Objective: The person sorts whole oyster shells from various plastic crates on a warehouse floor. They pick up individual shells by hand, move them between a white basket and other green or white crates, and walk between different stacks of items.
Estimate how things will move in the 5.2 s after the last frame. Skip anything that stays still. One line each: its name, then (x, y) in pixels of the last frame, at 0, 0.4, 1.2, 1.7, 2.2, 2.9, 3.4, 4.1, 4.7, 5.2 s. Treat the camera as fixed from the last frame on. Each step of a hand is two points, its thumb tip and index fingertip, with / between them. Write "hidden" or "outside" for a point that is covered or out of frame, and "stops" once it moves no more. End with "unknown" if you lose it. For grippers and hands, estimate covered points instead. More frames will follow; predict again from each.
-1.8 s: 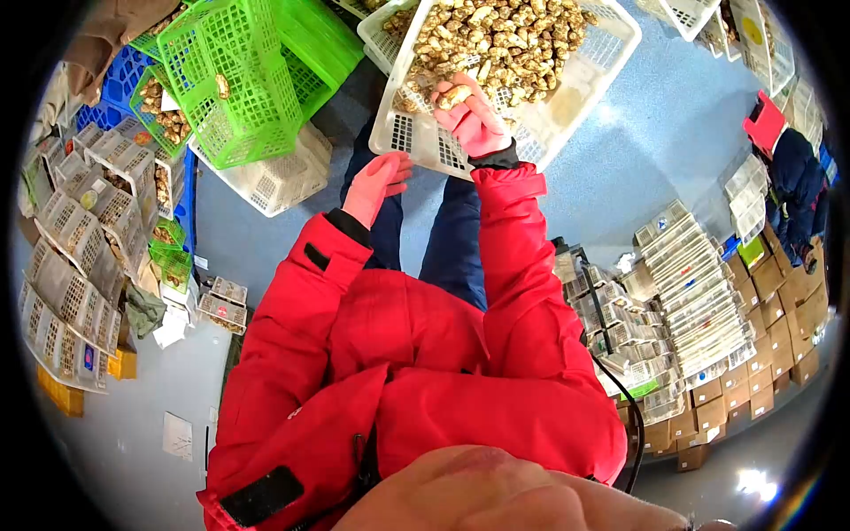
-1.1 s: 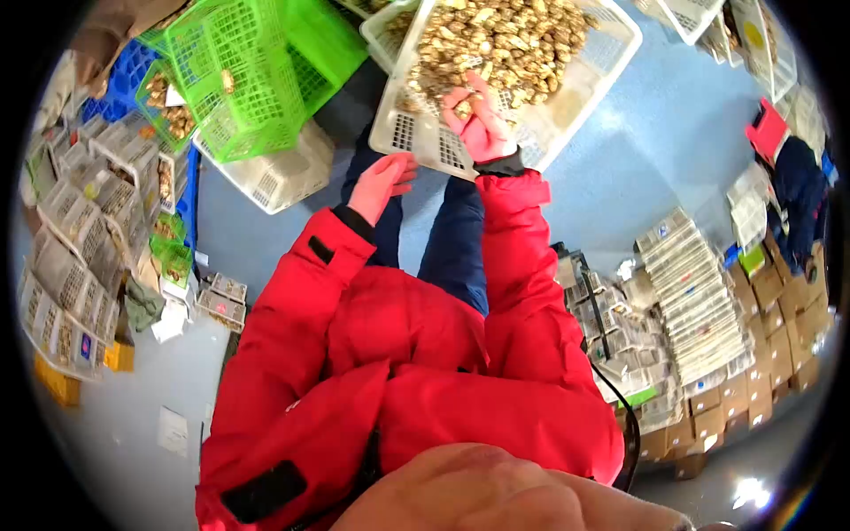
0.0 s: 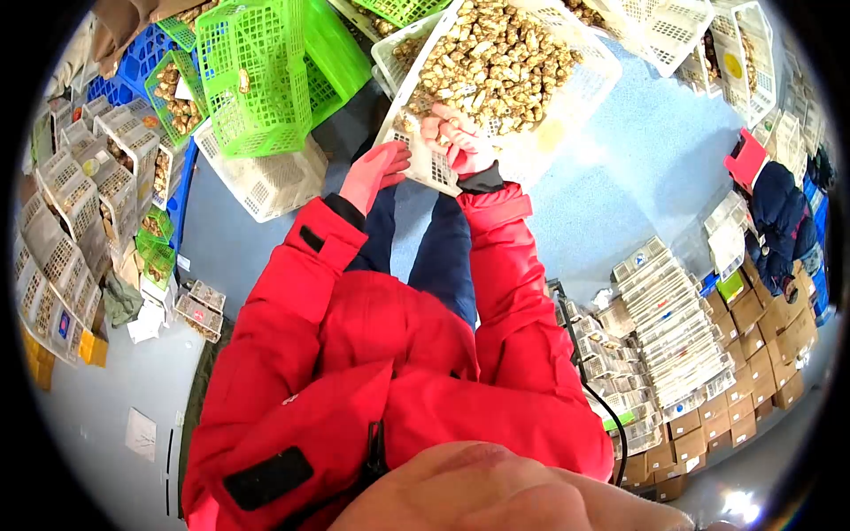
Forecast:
brown and cream shell: (442, 138) (442, 141) (501, 145) (558, 177) (507, 176) (269, 166) (287, 147) (292, 113) (247, 102) (285, 94)
green plastic crate: (255, 77) (255, 77) (255, 77) (255, 77) (255, 77) (238, 77) (243, 62) stops
left hand: (391, 148)/(403, 146) (397, 148)/(407, 143) (430, 158)/(438, 156) (528, 188)/(526, 183) (501, 172)/(507, 164) (253, 148)/(265, 150) (275, 133)/(288, 129) (267, 110)/(281, 97) (210, 116)/(231, 92) (264, 129)/(281, 122)
right hand: (455, 127)/(438, 109) (448, 129)/(436, 114) (520, 140)/(504, 115) (580, 189)/(570, 162) (534, 180)/(527, 155) (269, 95)/(292, 90) (406, 63)/(406, 57) (445, 106)/(457, 84) (432, 130)/(438, 112) (450, 113)/(459, 102)

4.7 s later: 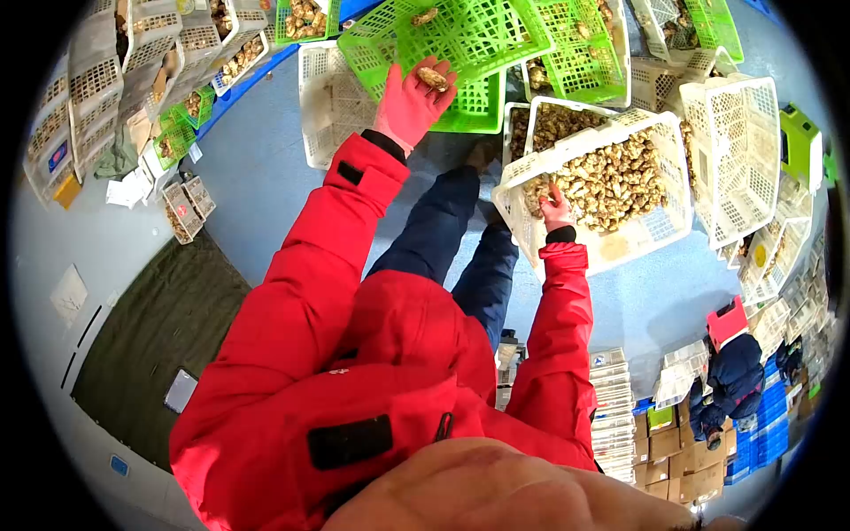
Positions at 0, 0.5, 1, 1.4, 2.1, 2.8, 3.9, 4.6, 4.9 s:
brown and cream shell: (432, 78) (448, 90) stops
brown and cream shell: hidden hidden hidden hidden (516, 181) hidden (440, 15) stops
left hand: (397, 67)/(433, 62) (423, 112)/(441, 117) (496, 163)/(511, 170) (528, 179)/(534, 186) (550, 165)/(553, 169) (509, 119)/(514, 115) (489, 113)/(502, 120) (531, 170)/(535, 179) (536, 180)/(538, 188)
right hand: (539, 198)/(548, 184) (556, 191)/(564, 184) (593, 188)/(602, 182) (631, 170)/(647, 170) (624, 171)/(638, 170) (623, 153)/(620, 152) (624, 144)/(637, 136) (569, 197)/(585, 176) (578, 211)/(585, 196)

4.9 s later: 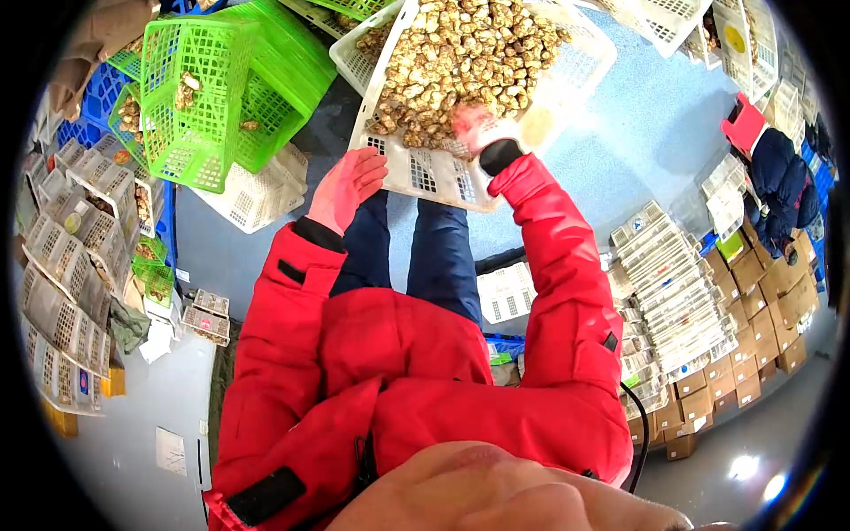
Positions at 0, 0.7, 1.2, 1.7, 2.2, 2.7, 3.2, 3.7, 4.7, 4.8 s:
handful of brown shells: hidden hidden hidden hidden hidden hidden hidden (444, 95) (409, 140) (413, 142)
left hand: (351, 153)/(374, 150) (352, 155)/(375, 153) (354, 164)/(376, 162) (370, 164)/(389, 165) (363, 165)/(383, 164) (366, 163)/(385, 162) (382, 160)/(397, 154) (424, 110)/(436, 101) (399, 125)/(410, 125) (403, 128)/(412, 128)
right hand: (462, 127)/(463, 105) (448, 138)/(452, 125) (427, 69)/(447, 38) (503, 88)/(509, 79) (509, 58)/(525, 50) (492, 90)/(492, 80) (453, 68)/(462, 64) (453, 110)/(450, 92) (473, 66)/(481, 53) (465, 71)/(475, 56)

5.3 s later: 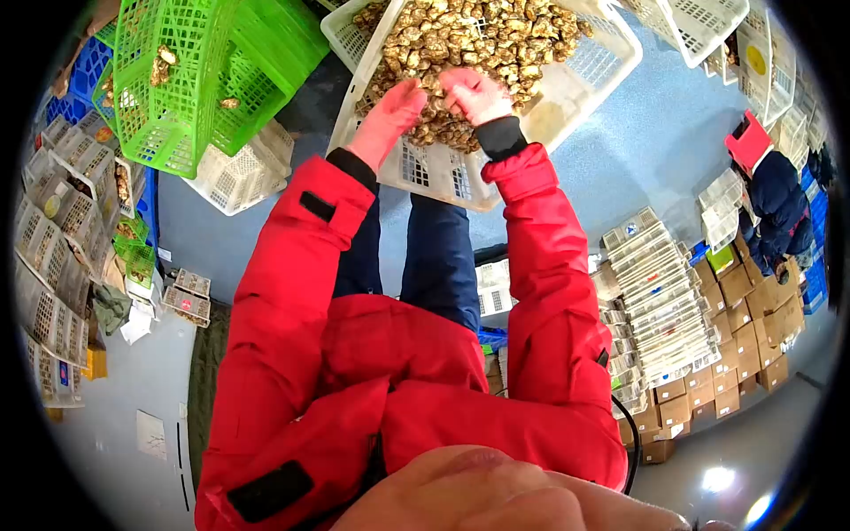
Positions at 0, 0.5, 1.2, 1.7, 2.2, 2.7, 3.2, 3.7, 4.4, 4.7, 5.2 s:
handful of brown shells: (422, 101) (396, 111) (387, 117) (381, 112) (404, 118) (392, 140) (382, 169) (399, 137) (400, 112) (387, 132) (397, 154)
left hand: (420, 97)/(421, 86) (398, 89)/(413, 89) (375, 100)/(392, 89) (367, 98)/(386, 88) (393, 98)/(404, 90) (388, 115)/(402, 114) (383, 156)/(393, 149) (396, 116)/(407, 107) (415, 112)/(411, 103) (399, 126)/(406, 111) (395, 134)/(410, 132)
right hand: (454, 76)/(445, 76) (491, 13)/(501, 21) (464, 40)/(473, 29) (428, 51)/(436, 39) (432, 111)/(424, 82) (454, 70)/(465, 53) (412, 28)/(424, 17) (444, 81)/(442, 54) (509, 81)/(507, 68) (440, 105)/(453, 84) (480, 73)/(496, 56)

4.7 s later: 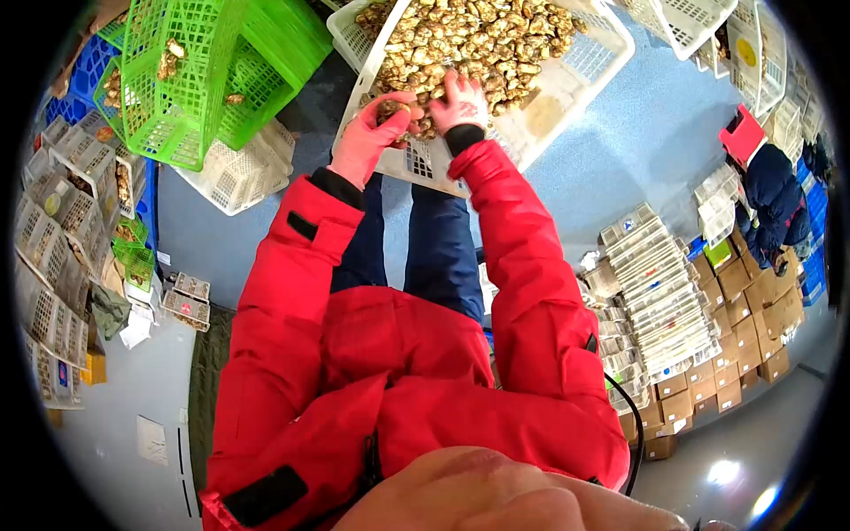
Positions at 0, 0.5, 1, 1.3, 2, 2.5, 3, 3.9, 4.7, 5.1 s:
handful of brown shells: (394, 119) (405, 139) (398, 143) (410, 141) (400, 157) (405, 154) (406, 150) (386, 149) (389, 169) (387, 167)
left hand: (406, 113)/(413, 100) (403, 120)/(417, 119) (395, 125)/(405, 122) (410, 127)/(417, 124) (398, 134)/(409, 137) (406, 129)/(415, 129) (414, 131)/(412, 126) (375, 127)/(391, 123) (382, 146)/(402, 155) (378, 153)/(392, 145)
right hand: (442, 99)/(454, 79) (480, 68)/(495, 51) (524, 75)/(538, 67) (477, 110)/(481, 102) (497, 68)/(497, 69) (483, 81)/(492, 77) (427, 143)/(421, 124) (467, 104)/(457, 82) (449, 90)/(452, 73) (440, 85)/(446, 65)

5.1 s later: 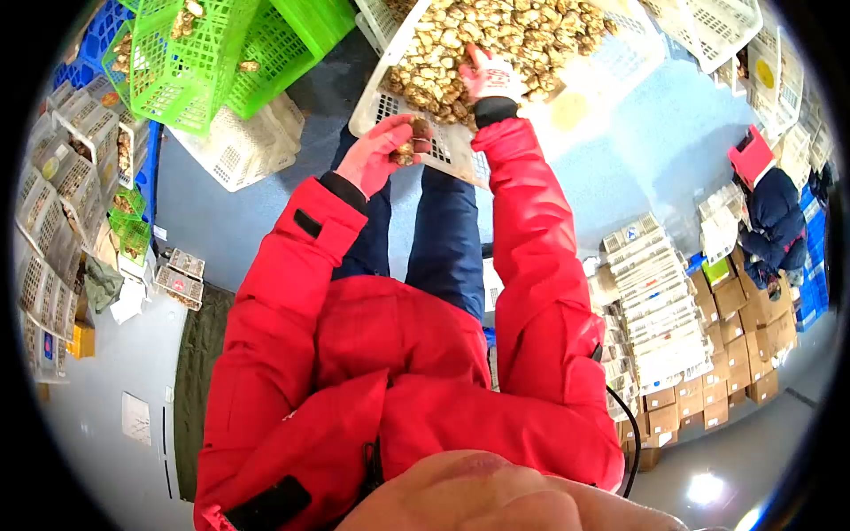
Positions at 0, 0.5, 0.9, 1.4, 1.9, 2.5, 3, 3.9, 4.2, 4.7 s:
handful of brown shells: (409, 143) (396, 151) (393, 153) (395, 156) (405, 157) (411, 161) (406, 133) (423, 122) (448, 154) (418, 176)
brown and cream shell: hidden hidden hidden hidden (500, 59) (496, 68) (441, 102) (433, 108) (467, 113) (507, 126)
left hand: (401, 127)/(417, 121) (387, 137)/(409, 124) (386, 144)/(403, 131) (383, 131)/(406, 137) (404, 137)/(413, 134) (410, 143)/(418, 140) (395, 106)/(417, 108) (406, 80)/(437, 99) (448, 98)/(473, 115) (420, 133)/(437, 163)
right hand: (468, 68)/(476, 49) (466, 36)/(469, 17) (492, 63)/(482, 43) (499, 67)/(509, 59) (497, 68)/(502, 56) (518, 64)/(498, 43) (432, 115)/(434, 83) (431, 121)/(429, 86) (480, 129)/(467, 88) (520, 151)/(522, 102)

